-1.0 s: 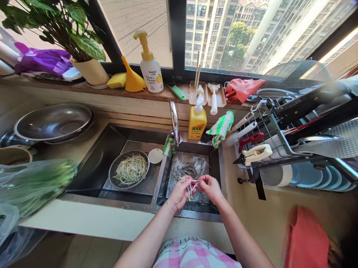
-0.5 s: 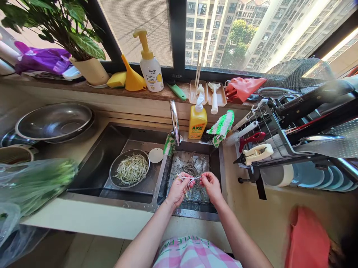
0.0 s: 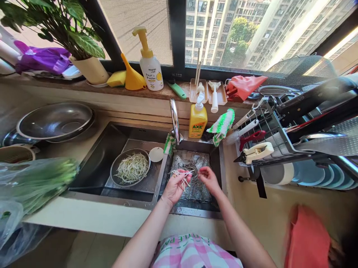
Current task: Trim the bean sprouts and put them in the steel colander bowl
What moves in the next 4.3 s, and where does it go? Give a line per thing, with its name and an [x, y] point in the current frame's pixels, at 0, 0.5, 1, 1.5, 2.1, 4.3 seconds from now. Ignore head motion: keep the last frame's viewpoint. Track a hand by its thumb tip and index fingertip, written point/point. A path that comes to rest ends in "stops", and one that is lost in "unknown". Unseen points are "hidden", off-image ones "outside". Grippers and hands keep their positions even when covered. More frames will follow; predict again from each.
left hand: [185, 175]/[184, 172] [178, 170]/[182, 167] [182, 173]/[185, 168] [183, 173]/[186, 167] [185, 175]/[187, 169] [156, 206]/[160, 199]
right hand: [201, 175]/[200, 173] [195, 183]/[195, 181] [193, 181]/[191, 180] [194, 179]/[193, 176] [189, 184]/[186, 186] [194, 175]/[195, 175]

